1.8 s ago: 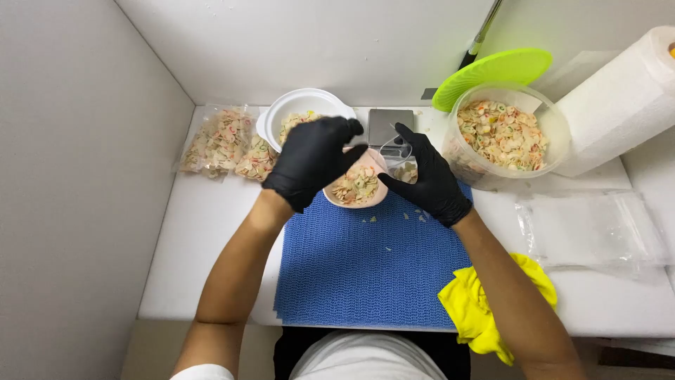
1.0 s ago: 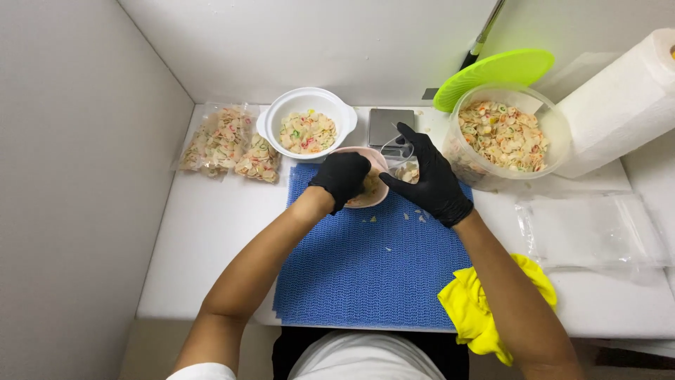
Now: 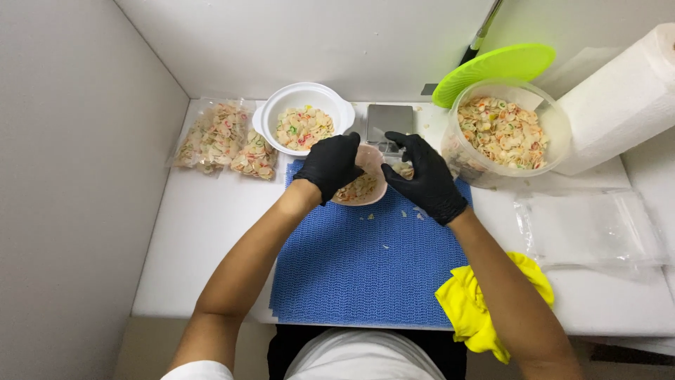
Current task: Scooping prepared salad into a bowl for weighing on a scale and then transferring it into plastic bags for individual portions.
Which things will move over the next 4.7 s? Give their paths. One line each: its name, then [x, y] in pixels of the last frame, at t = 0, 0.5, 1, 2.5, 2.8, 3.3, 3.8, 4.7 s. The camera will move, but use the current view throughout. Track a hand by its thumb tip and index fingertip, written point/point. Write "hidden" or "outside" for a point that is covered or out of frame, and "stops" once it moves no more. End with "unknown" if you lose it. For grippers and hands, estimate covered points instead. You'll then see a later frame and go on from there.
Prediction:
clear plastic bag partly filled with salad: [399, 163] [408, 159] [416, 166] [406, 169] stops
left hand: [359, 172]/[353, 147] [378, 158]/[378, 127] [364, 168]/[358, 157] [364, 157]/[359, 153] [375, 131]/[376, 121] [366, 176]/[363, 163] [347, 174]/[350, 162] [373, 141]/[373, 134]
right hand: [374, 167]/[385, 132] [389, 170]/[414, 113] [393, 166]/[441, 103] [380, 171]/[398, 127] [377, 167]/[395, 125] [380, 169]/[397, 123] [379, 169]/[397, 124] [374, 172]/[394, 126]

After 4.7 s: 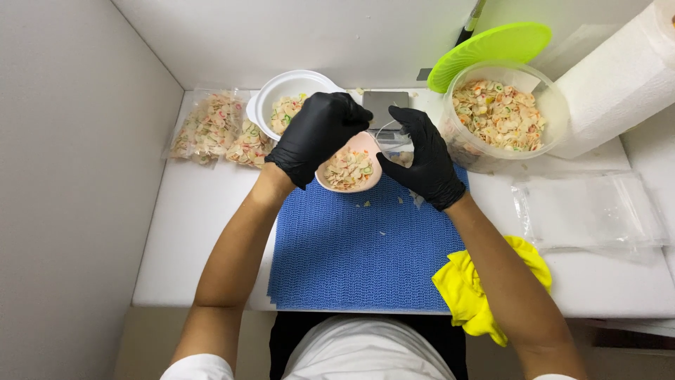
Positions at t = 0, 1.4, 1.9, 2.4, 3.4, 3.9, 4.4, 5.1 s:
left hand: [368, 126]/[368, 119] [349, 154]/[344, 153] [382, 120]/[380, 111] [381, 122]/[378, 112] [376, 129]/[373, 120] [355, 159]/[355, 156] [386, 122]/[389, 114] [348, 157]/[350, 149]

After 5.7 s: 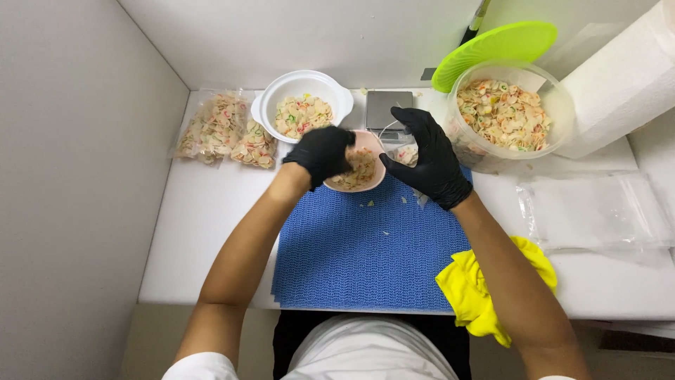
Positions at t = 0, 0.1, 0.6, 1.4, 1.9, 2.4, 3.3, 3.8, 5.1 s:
left hand: [348, 166]/[352, 143] [350, 165]/[353, 146] [373, 119]/[381, 110] [359, 147]/[355, 144] [354, 142]/[356, 133] [354, 136]/[352, 130] [359, 154]/[355, 151] [377, 124]/[381, 116] [391, 131]/[385, 119]

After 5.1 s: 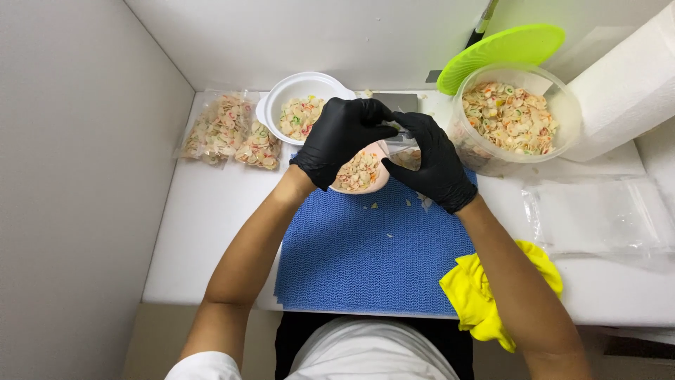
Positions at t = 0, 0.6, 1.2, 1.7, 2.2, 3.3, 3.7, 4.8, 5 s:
clear plastic bag partly filled with salad: [405, 155] [432, 157] [421, 155] [410, 160] stops
left hand: [397, 133]/[391, 121] [389, 115]/[387, 87] [372, 179]/[374, 160] [355, 152]/[363, 147] [360, 126]/[370, 109] [369, 124]/[371, 120] [364, 166]/[366, 155] [363, 167]/[364, 157] [354, 159]/[354, 155]
right hand: [382, 172]/[396, 120] [398, 154]/[424, 93] [397, 155]/[412, 102] [378, 160]/[389, 112] [382, 160]/[395, 110] [381, 161]/[392, 110] [379, 163]/[389, 113] stops

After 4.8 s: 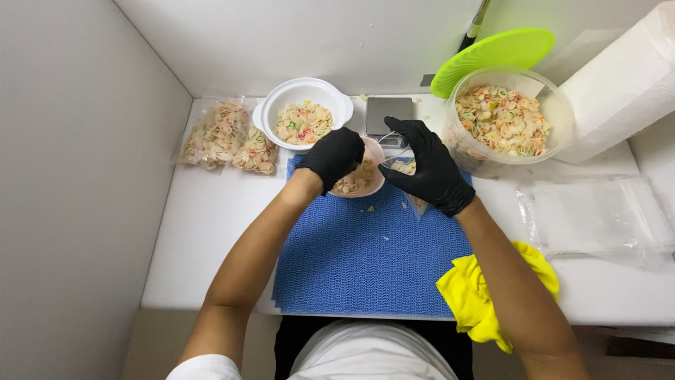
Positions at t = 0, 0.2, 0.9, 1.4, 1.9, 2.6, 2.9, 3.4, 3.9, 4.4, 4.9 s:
left hand: [359, 172]/[360, 161] [350, 164]/[349, 159] [357, 150]/[359, 142] [346, 161]/[352, 152] [378, 145]/[376, 134] [353, 165]/[356, 152] [375, 124]/[369, 114] [363, 182]/[363, 164] [341, 153]/[346, 150] [378, 138]/[383, 130] [382, 141]/[373, 107]
right hand: [375, 168]/[383, 118] [374, 168]/[382, 119] [373, 167]/[383, 119] [372, 168]/[381, 121] [373, 167]/[380, 118] [372, 169]/[381, 119] [373, 167]/[380, 120] [370, 169]/[380, 121] [369, 167]/[381, 120] [370, 166]/[380, 118] [384, 165]/[403, 107]

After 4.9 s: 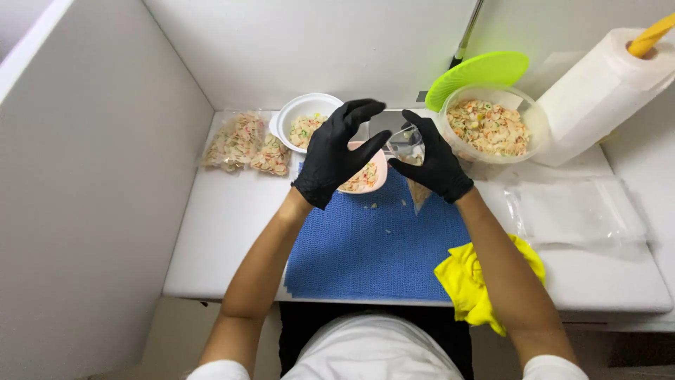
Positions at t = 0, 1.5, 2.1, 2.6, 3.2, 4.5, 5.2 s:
clear plastic bag partly filled with salad: [411, 159] [406, 136] [404, 152] [398, 153] stops
left hand: [389, 134]/[382, 104] [341, 145]/[342, 126] [331, 150]/[335, 137] [338, 149]/[342, 137] [366, 172]/[360, 161] [365, 180]/[361, 167] [368, 116]/[365, 110]
right hand: [389, 161]/[406, 110] [385, 146]/[407, 96] [381, 154]/[399, 113] [376, 156]/[394, 116] stops

